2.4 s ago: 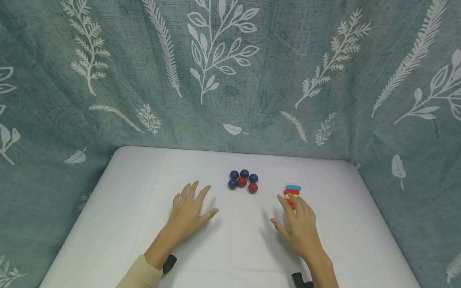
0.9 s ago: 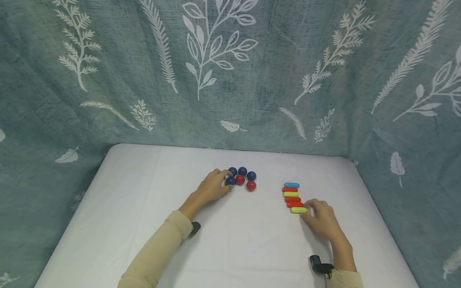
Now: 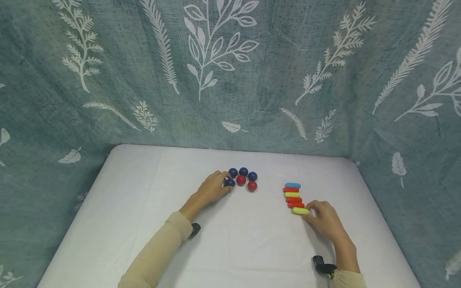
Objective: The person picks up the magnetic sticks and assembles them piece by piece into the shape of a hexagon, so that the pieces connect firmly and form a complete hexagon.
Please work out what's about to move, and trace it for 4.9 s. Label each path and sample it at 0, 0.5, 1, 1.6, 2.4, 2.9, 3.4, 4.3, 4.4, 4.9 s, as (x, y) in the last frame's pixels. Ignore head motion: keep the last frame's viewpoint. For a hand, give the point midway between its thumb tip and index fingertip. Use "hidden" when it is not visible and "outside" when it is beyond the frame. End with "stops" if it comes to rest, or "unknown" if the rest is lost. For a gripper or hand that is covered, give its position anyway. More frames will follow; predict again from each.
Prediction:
dark blue magnetic ball: (230, 183) (220, 190) (207, 203) (202, 206) stops
yellow magnetic stick: (301, 211) (283, 209) (260, 207) (241, 207) (220, 207) (217, 207) stops
left hand: (237, 181) (227, 188) (214, 200) (210, 203) (210, 204) (210, 204) (214, 204) (221, 206) stops
right hand: (307, 211) (291, 208) (268, 206) (249, 206) (230, 206) (227, 206) (226, 206) (235, 201) (239, 199) (257, 186)

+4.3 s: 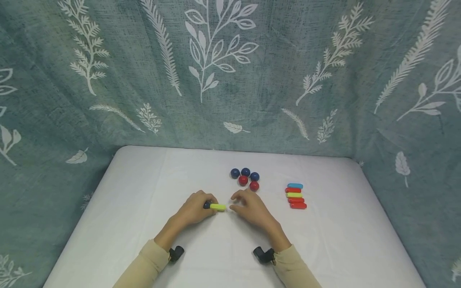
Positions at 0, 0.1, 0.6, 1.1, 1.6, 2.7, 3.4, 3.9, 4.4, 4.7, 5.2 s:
red magnetic ball: (254, 186) (254, 186) (254, 186) (254, 186) (255, 186) (240, 201) (232, 207) stops
right hand: (236, 201) (241, 199) (259, 186) (260, 184) (260, 185) (246, 199) (238, 205) (237, 207) (238, 206) (239, 205) (269, 203)

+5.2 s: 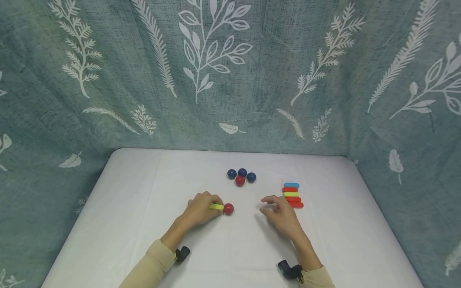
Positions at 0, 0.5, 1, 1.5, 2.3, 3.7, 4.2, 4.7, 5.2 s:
red magnetic ball: (228, 209) (229, 209) (228, 209) (228, 209) (228, 208) (228, 208) (227, 208) (219, 206) (217, 207)
red magnetic stick: (296, 205) (296, 205) (295, 205) (296, 205) (287, 205) (243, 209) (240, 209) (232, 207) (228, 207)
right hand: (266, 203) (294, 201) (303, 203) (303, 205) (295, 204) (251, 208) (248, 207) (241, 205) (238, 205)

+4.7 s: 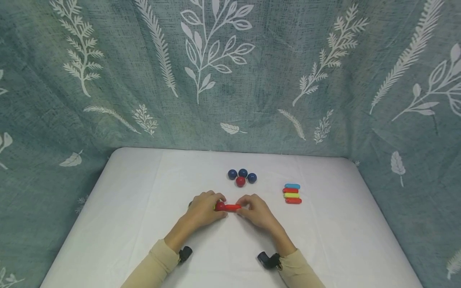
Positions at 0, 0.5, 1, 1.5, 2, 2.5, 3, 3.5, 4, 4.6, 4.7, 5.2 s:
dark blue magnetic ball: (252, 178) (252, 178) (252, 178) (252, 178) (252, 177) (253, 180) (250, 195) (246, 206) (242, 208) (238, 209) stops
right hand: (242, 206) (238, 206) (247, 193) (258, 175) (257, 176) (258, 178) (255, 193) (251, 203) (247, 205) (242, 206) (242, 206) (248, 204)

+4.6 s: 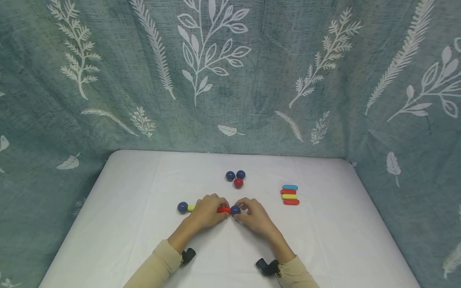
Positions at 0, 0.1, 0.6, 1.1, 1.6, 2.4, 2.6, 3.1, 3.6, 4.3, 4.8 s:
dark blue magnetic ball: (182, 207) (182, 207) (182, 207) (182, 207) (182, 207) (182, 207) (182, 207) (182, 207) (182, 207) (182, 207) (171, 210)
dark blue magnetic ball: (236, 210) (235, 210) (234, 211) (235, 211) (235, 211) (235, 211) (235, 211) (235, 211) (235, 211) (234, 211) (225, 211)
red magnetic stick: (291, 202) (291, 202) (291, 202) (291, 201) (290, 201) (292, 204) (290, 204) (275, 206) (256, 210) (247, 212) (238, 212)
right hand: (240, 208) (240, 208) (246, 205) (277, 198) (294, 198) (296, 202) (294, 202) (279, 204) (260, 208) (252, 209) (242, 210)

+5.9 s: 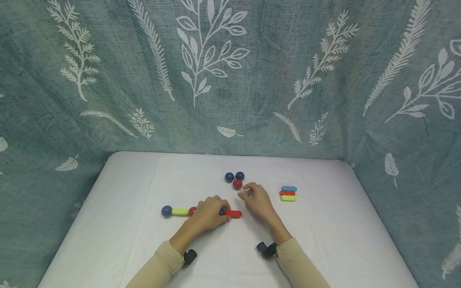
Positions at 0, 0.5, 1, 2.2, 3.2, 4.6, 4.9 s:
red magnetic ball: (238, 184) (238, 184) (239, 186) (247, 214) (238, 214) stops
right hand: (246, 189) (244, 184) (246, 185) (255, 212) (246, 211) (294, 199) (294, 200)

